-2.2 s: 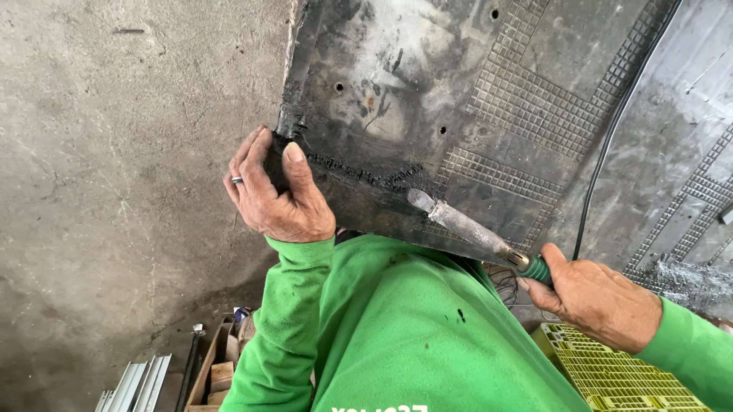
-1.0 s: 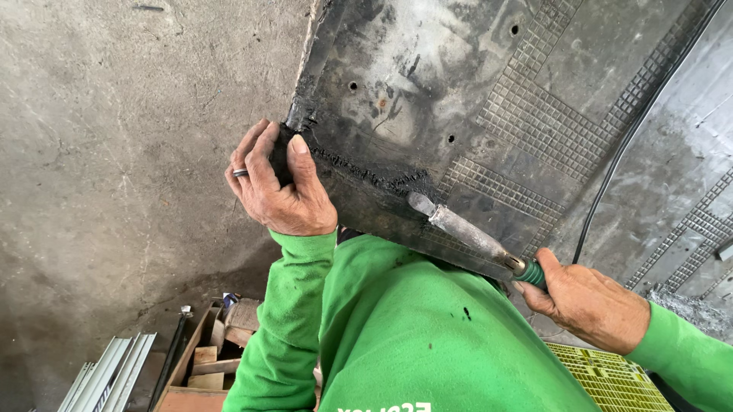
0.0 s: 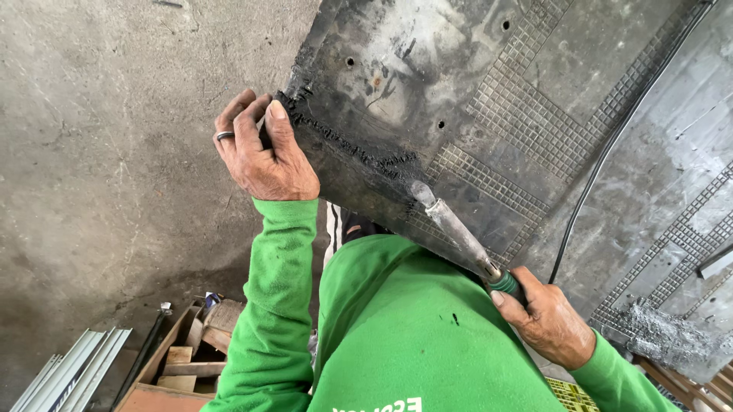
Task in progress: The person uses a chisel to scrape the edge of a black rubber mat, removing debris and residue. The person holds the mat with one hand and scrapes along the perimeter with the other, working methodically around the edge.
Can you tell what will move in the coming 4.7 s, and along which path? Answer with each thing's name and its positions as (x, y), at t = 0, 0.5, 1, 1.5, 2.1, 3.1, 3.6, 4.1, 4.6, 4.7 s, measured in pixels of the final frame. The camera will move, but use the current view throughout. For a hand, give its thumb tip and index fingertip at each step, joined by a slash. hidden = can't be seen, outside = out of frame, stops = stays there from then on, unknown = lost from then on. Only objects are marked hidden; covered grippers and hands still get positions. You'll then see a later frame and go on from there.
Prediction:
green-handled chisel-tip tool: (466, 243) (465, 234) (468, 232) (468, 229) (469, 227) (472, 223) (477, 202) (471, 211) stops
black rubber mat: (515, 128) (498, 122) (484, 111) (483, 105) (485, 105) (486, 111) (508, 100) (529, 107) (526, 103) (518, 101)
left hand: (277, 104)/(269, 101) (271, 101)/(265, 96) (272, 102)/(261, 95) (270, 101)/(259, 94) (272, 104)/(261, 97) (250, 115)/(242, 98) (317, 186)/(334, 185) (336, 191)/(375, 178) (334, 195)/(369, 177) (322, 193)/(352, 167)
right hand: (495, 297)/(505, 290) (492, 288)/(518, 281) (496, 284)/(525, 277) (498, 281)/(529, 274) (498, 279)/(528, 269) (502, 270)/(526, 263) (509, 258)/(535, 253) (499, 268)/(526, 259) (500, 265)/(524, 258) (504, 267)/(525, 265)

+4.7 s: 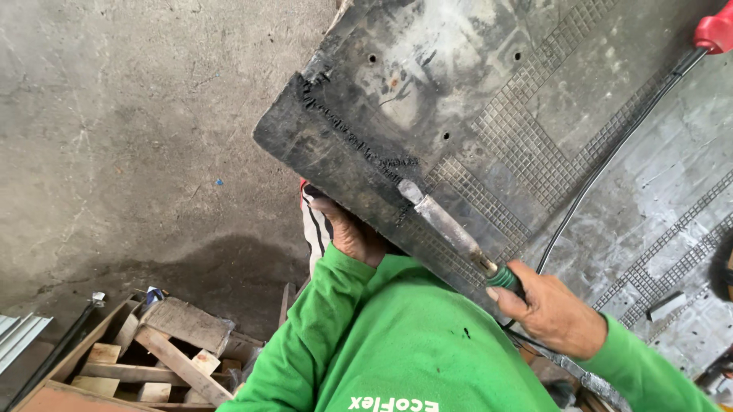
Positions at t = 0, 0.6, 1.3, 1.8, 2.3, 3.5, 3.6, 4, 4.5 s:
green-handled chisel-tip tool: (457, 235) (480, 247) (459, 244) (441, 250) (422, 250) (429, 240) (428, 237) (438, 240) (432, 245)
left hand: (317, 199)/(347, 181) (365, 187)/(393, 179) (331, 193)/(367, 202) (284, 81)/(260, 64) (497, 52)/outside (490, 58)/outside (487, 60)/outside (488, 58)/outside (487, 64)/outside
right hand: (490, 294)/(508, 296) (506, 307)/(508, 299) (489, 299)/(494, 296) (466, 310)/(483, 306) (439, 314)/(462, 293) (464, 299)/(482, 283) (462, 298)/(480, 282) (463, 299)/(473, 297) (455, 303)/(468, 303)

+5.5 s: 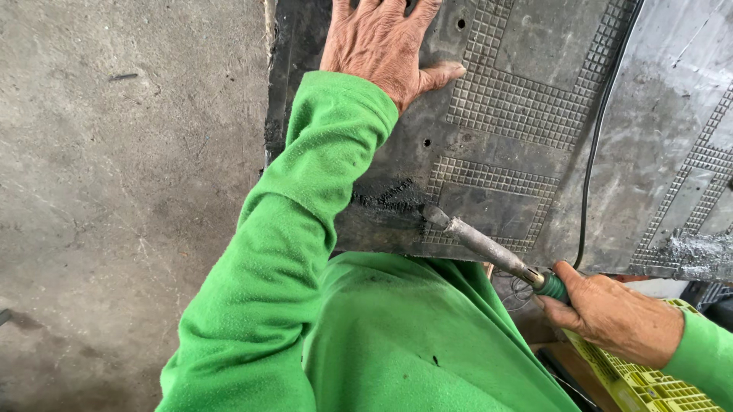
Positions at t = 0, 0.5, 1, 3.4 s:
green-handled chisel-tip tool: (490, 250) (490, 251) (487, 252) (473, 270)
right hand: (542, 309)/(560, 287) (543, 309)/(562, 288) (536, 310)/(557, 295) (500, 338)/(522, 322)

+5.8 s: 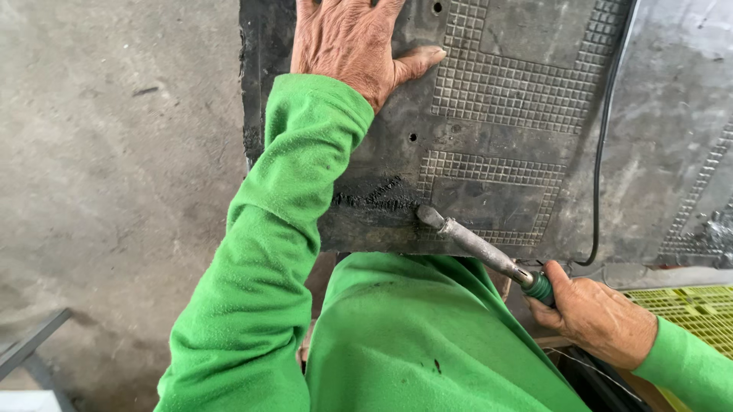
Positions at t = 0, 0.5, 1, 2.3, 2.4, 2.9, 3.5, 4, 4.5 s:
green-handled chisel-tip tool: (483, 251) (482, 262) (417, 318) (387, 317) (384, 315) (377, 310) (388, 315) (415, 309) (416, 294)
right hand: (532, 311)/(548, 269) (513, 317)/(523, 304) (417, 378)/(421, 364) (377, 378)/(400, 376) (370, 376)/(394, 372) (366, 367)/(390, 370) (395, 376)/(417, 368) (427, 366)/(446, 359) (430, 351)/(440, 341)

